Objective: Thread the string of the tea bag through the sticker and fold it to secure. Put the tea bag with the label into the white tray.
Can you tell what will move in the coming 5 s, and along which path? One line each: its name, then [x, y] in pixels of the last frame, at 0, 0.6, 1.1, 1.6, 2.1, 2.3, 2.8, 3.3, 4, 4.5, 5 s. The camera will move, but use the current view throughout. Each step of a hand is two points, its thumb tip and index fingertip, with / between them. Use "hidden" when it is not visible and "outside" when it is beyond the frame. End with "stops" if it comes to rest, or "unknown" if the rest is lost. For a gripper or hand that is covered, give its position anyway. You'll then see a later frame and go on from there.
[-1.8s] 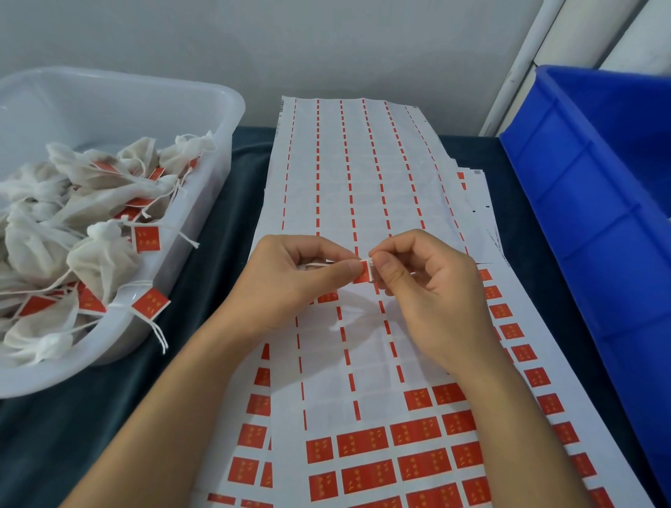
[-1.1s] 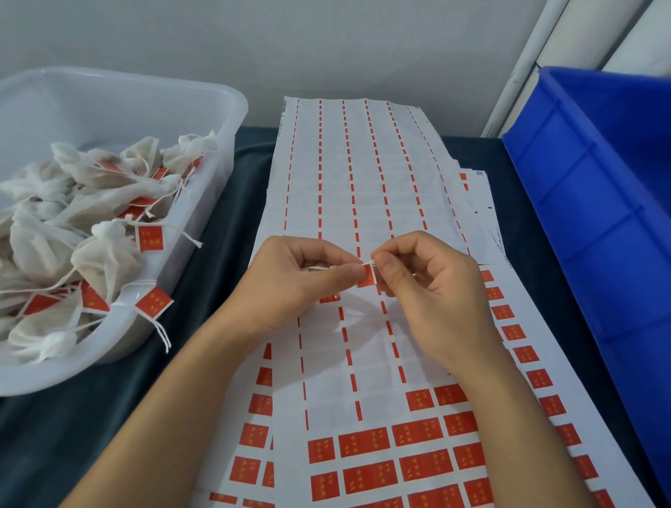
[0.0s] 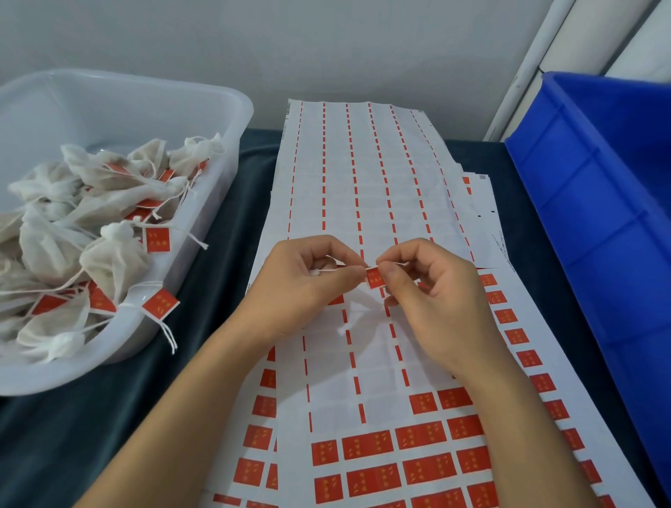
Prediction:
white cloth tea bag: [327, 269] [328, 274] [332, 275] [332, 275] [334, 276] [334, 275] [336, 275] [321, 293] [85, 168] [91, 201] [28, 182]
left hand: [360, 265]/[363, 271] [363, 267]/[366, 275] [367, 270]/[368, 277] [367, 269]/[372, 276] [368, 269]/[372, 273] [367, 267]/[372, 272] [368, 267]/[372, 271] [351, 292]/[336, 287] [41, 163]/[67, 129] [16, 206]/[42, 188] [344, 266]/[358, 265]
right hand: [380, 261]/[379, 262] [374, 268]/[372, 272] [372, 272]/[371, 278] [375, 271]/[375, 275] [375, 274]/[376, 277] [374, 273]/[376, 276] [379, 266]/[381, 272] [379, 255]/[383, 256] [114, 225]/[24, 130] [95, 203]/[53, 165] [377, 271]/[363, 270]

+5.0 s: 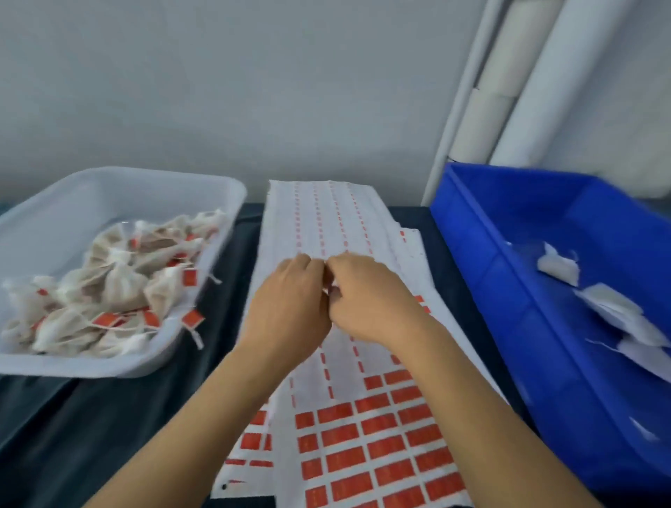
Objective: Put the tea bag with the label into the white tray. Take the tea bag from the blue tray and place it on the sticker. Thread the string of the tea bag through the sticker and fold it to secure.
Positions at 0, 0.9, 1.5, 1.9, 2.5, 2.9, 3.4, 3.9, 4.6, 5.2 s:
white cloth tea bag: [643, 429] [643, 429] [632, 410] [524, 267] [339, 322] [343, 334] [340, 312] [340, 313] [363, 337] [377, 346]
left hand: [315, 290]/[323, 287] [438, 360]/[426, 317] [508, 388]/[506, 343] [489, 325]/[466, 273] [335, 298]/[338, 318] [331, 299]/[342, 323] [337, 300]/[348, 317] [350, 306]/[354, 326] [363, 325]/[361, 348] [370, 335]/[373, 343]
right hand: [335, 291]/[326, 290] [541, 275]/[540, 285] [618, 378]/[599, 389] [525, 263]/[525, 276] [342, 293]/[338, 295] [317, 289]/[318, 293] [343, 253]/[336, 258] [374, 247]/[365, 250] [390, 257]/[380, 258] [392, 253]/[381, 256]

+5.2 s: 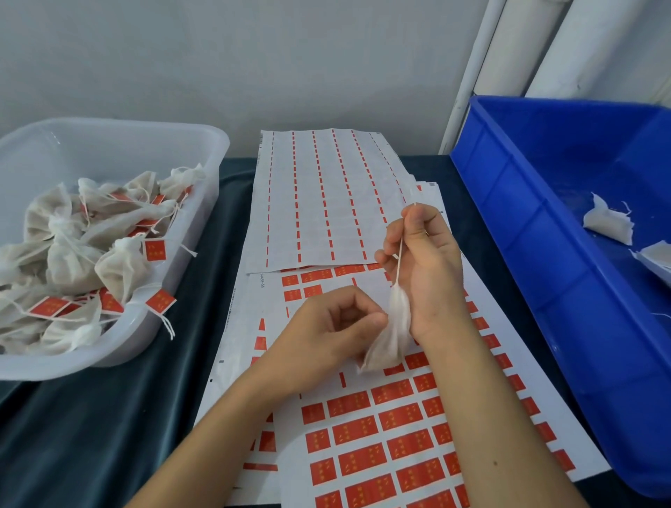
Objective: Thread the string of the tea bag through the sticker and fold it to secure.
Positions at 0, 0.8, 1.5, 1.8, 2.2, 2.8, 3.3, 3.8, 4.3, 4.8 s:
white cloth tea bag: [389, 330] [365, 297] [321, 278] [328, 294] [327, 293] [327, 291] [316, 278] stops
left hand: [380, 313]/[384, 323] [373, 303]/[386, 320] [332, 263]/[353, 282] [354, 285]/[363, 296] [344, 285]/[345, 285] [339, 280]/[345, 278] [326, 261]/[330, 266] [325, 267]/[334, 276] [323, 266]/[339, 280] [319, 260]/[335, 275]
right hand: [407, 210]/[393, 216] [419, 210]/[405, 214] [337, 249]/[336, 255] [333, 258]/[331, 264] [334, 257]/[332, 263] [338, 258]/[331, 268] [332, 268]/[327, 279] [326, 273]/[322, 267] [331, 264]/[337, 257] [339, 276]/[331, 266]

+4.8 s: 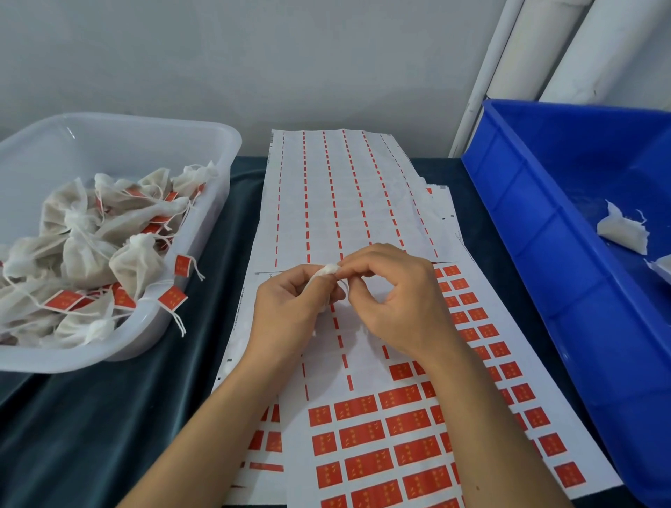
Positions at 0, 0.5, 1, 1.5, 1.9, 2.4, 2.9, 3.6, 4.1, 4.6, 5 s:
white cloth tea bag: [321, 280] [322, 282] [325, 285] [325, 282] [331, 282] [325, 289] [323, 291] [306, 287] [271, 286] stops
left hand: [330, 261]/[345, 276] [335, 268]/[351, 279] [339, 271]/[355, 281] [333, 269]/[341, 275] [331, 273]/[349, 275] [324, 280]/[347, 280] [345, 276]/[356, 286] [329, 259]/[343, 269] [247, 248]/[264, 251] [255, 258]/[268, 257] [257, 257]/[268, 257]
right hand: [349, 278]/[341, 267] [346, 280]/[342, 268] [346, 280]/[348, 276] [344, 268]/[348, 266] [371, 251]/[377, 252] [368, 260]/[366, 262] [378, 250]/[381, 240] [379, 250]/[374, 240] [308, 291]/[319, 273] [275, 294]/[303, 274] [281, 292]/[303, 281]

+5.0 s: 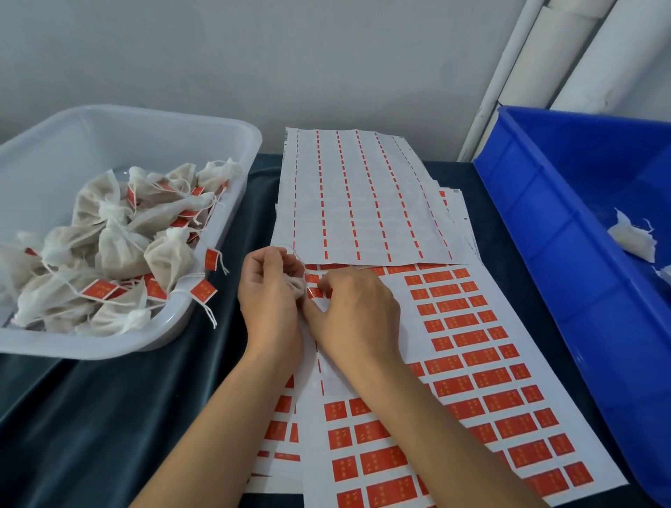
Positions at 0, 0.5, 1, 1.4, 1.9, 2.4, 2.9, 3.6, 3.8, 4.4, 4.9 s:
white cloth tea bag: [295, 286] [292, 285] [290, 285] [287, 284] [285, 287] [283, 288] [283, 286] [280, 285] [280, 285] [280, 284] [307, 296]
red sticker label: hidden hidden hidden hidden hidden hidden hidden hidden hidden [304, 301] [326, 293]
left hand: [279, 253]/[291, 254] [276, 254]/[286, 252] [273, 253]/[281, 252] [269, 250]/[277, 250] [265, 256]/[270, 258] [262, 259]/[268, 259] [259, 255]/[264, 257] [260, 257]/[266, 255] [262, 256]/[269, 255] [263, 253]/[271, 251] [276, 245]/[288, 247]
right hand: [301, 288]/[322, 278] [302, 283]/[320, 286] [302, 283]/[314, 296] [303, 281]/[315, 298] [294, 285]/[314, 281] [298, 284]/[311, 288] [295, 285]/[311, 300] [291, 283]/[309, 284] [293, 282]/[307, 288] [292, 279]/[307, 293] [329, 270]/[331, 282]

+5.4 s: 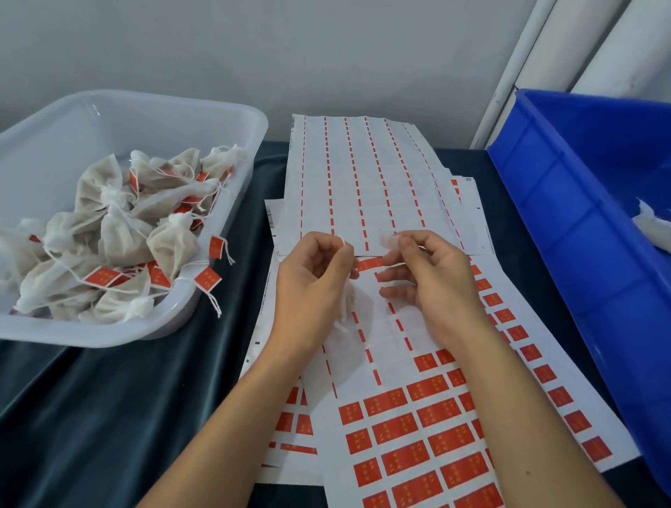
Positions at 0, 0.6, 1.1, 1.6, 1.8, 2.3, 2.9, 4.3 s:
white cloth tea bag: [345, 302] [341, 282] [341, 278] [354, 288] [355, 285] [349, 286] [349, 282] [352, 295]
red sticker label: [391, 242] [389, 227] [418, 214] [434, 231] [426, 242] [466, 227] [390, 261] [383, 271]
left hand: [344, 243]/[350, 250] [370, 251]/[375, 258] [367, 251]/[375, 259] [379, 262]/[387, 270] [382, 261]/[391, 269] [380, 259]/[385, 267] [372, 259]/[389, 269] [364, 268]/[386, 280]
right hand: [403, 239]/[392, 236] [393, 238]/[394, 226] [418, 223]/[423, 209] [434, 228]/[422, 229] [425, 241]/[412, 239] [452, 232]/[443, 236] [394, 261]/[386, 260] [389, 268]/[386, 263]

